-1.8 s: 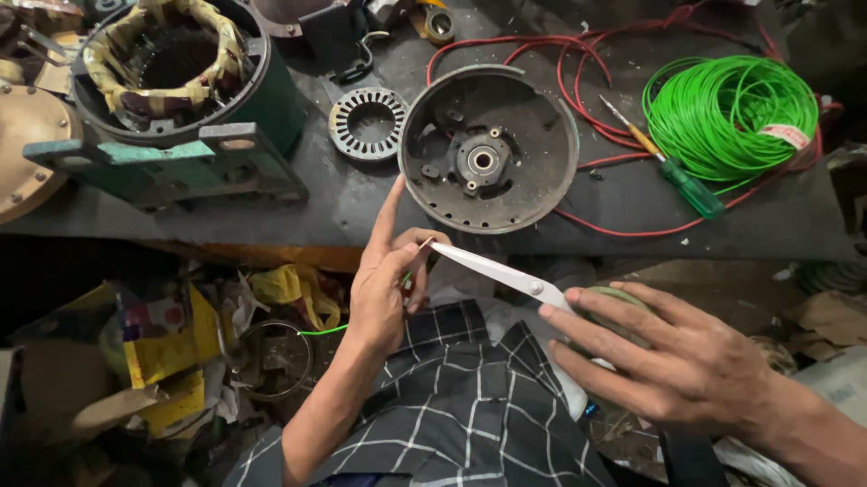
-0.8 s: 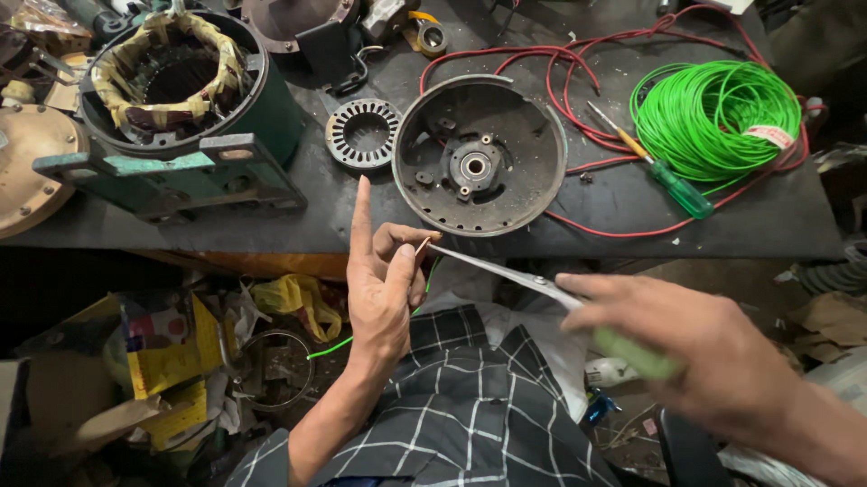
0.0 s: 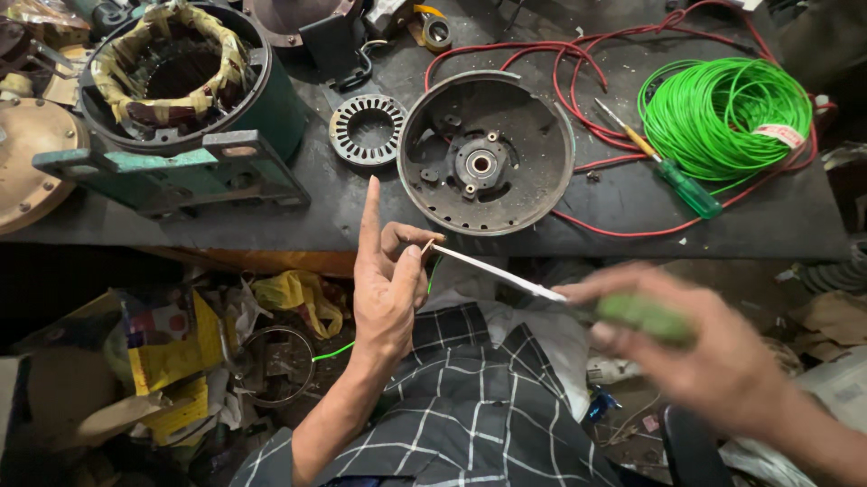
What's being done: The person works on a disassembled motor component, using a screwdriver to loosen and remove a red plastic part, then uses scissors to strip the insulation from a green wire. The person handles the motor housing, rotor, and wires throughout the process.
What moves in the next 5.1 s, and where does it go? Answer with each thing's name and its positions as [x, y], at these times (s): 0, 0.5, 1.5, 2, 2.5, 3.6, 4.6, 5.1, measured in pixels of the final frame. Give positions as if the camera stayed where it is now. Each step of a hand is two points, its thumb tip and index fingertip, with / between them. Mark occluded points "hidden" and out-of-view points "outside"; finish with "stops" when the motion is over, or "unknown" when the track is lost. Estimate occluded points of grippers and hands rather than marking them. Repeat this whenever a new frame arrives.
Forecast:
left hand: [416, 247]/[370, 180] [416, 246]/[373, 183] [405, 250]/[357, 182] [418, 249]/[378, 183] [409, 247]/[368, 181] [415, 250]/[375, 184] [423, 263]/[392, 196] [419, 258]/[381, 188]
right hand: [617, 322]/[591, 273] [641, 345]/[684, 234] [617, 322]/[566, 286] [612, 343]/[578, 280] [598, 354]/[566, 289] [601, 334]/[577, 283] [626, 393]/[568, 337] [632, 290]/[591, 251]

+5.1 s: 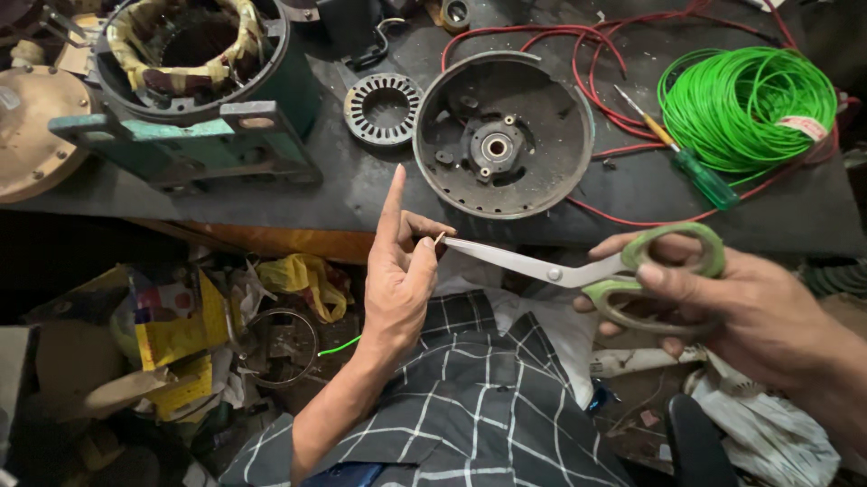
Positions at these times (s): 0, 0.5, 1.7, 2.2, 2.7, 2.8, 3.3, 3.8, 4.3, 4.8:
green-handled scissors: [566, 276] [565, 273] [561, 293] [561, 272] [605, 326] [655, 322] [775, 173] [727, 131] [720, 157] [522, 264]
red curved switch plate with green wire leads: [438, 243] [440, 237] [440, 237] [445, 245] [442, 279] [428, 276] [428, 280] [428, 282] [415, 283] [438, 279]
left hand: [431, 240]/[396, 168] [432, 233]/[400, 166] [433, 240]/[395, 163] [436, 238]/[401, 164] [444, 235]/[431, 170] [427, 227]/[420, 169] [419, 231]/[424, 182] [422, 237]/[421, 199] [409, 233]/[426, 194] [418, 227]/[440, 190]
right hand: [647, 277]/[606, 238] [628, 327]/[606, 267] [615, 337]/[586, 281] [630, 330]/[631, 253] [685, 350]/[605, 318] [728, 359]/[647, 310] [759, 212]/[775, 162] [700, 163]/[733, 114] [683, 205]/[678, 179] [485, 326]/[496, 292]

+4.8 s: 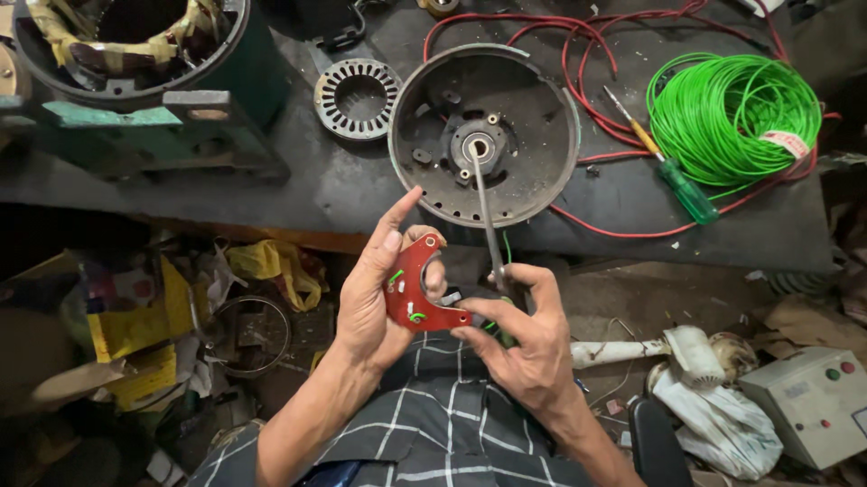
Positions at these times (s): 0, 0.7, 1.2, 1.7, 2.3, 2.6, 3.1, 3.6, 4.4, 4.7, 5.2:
green-handled scissors: [499, 273] [509, 247] [553, 348] [530, 359] [533, 363] [533, 354] [517, 335] [498, 311] [525, 359] [528, 344] [513, 330]
red curved switch plate with green wire leads: [410, 288] [438, 297] [405, 286] [409, 289] [416, 288] [424, 293] [409, 277] [409, 274] [423, 287] [430, 283] [413, 270]
left hand: [390, 233]/[416, 192] [447, 308]/[466, 240] [418, 288]/[423, 223] [425, 292]/[429, 230] [428, 297]/[432, 235] [424, 304]/[443, 240] [411, 284]/[413, 213] [408, 285]/[414, 218] [426, 295]/[427, 231] [429, 296]/[437, 230] [414, 281]/[416, 217]
right hand: [457, 336]/[470, 302] [486, 301]/[487, 271] [562, 407]/[559, 306] [559, 418]/[535, 337] [560, 421]/[534, 342] [565, 412]/[530, 336] [541, 382]/[495, 306] [538, 379]/[498, 308] [553, 421]/[546, 354] [555, 390]/[539, 338] [528, 365]/[515, 320]

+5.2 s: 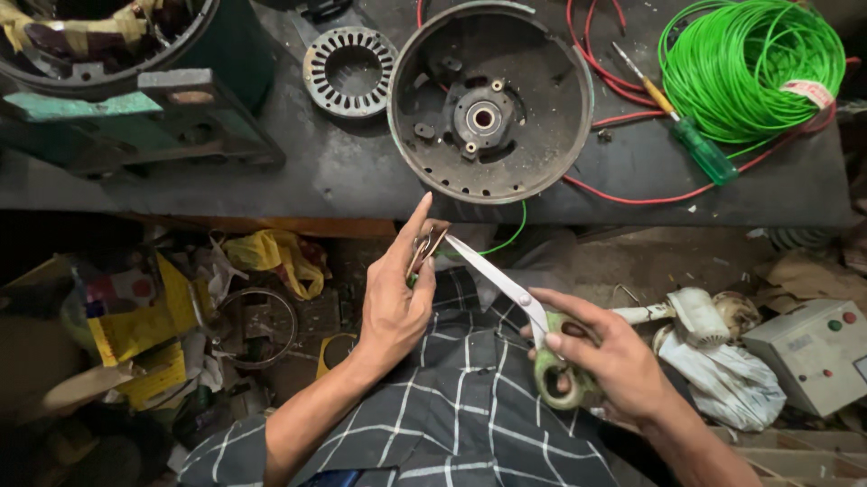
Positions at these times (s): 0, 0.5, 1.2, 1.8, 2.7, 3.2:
green-handled scissors: [530, 307] [521, 299] [536, 303] [537, 306] [566, 328] [572, 331]
red curved switch plate with green wire leads: [424, 253] [416, 255] [410, 280] [417, 293] [422, 338] [419, 347]
left hand: [425, 264]/[424, 196] [420, 263]/[417, 195] [395, 239]/[412, 203] [420, 258]/[441, 228] [438, 284]/[471, 253] [435, 292]/[471, 265]
right hand: [547, 342]/[531, 296] [543, 338]/[526, 287] [580, 358]/[578, 302] [599, 364]/[587, 303] [619, 377]/[597, 334] [670, 365]/[609, 339]

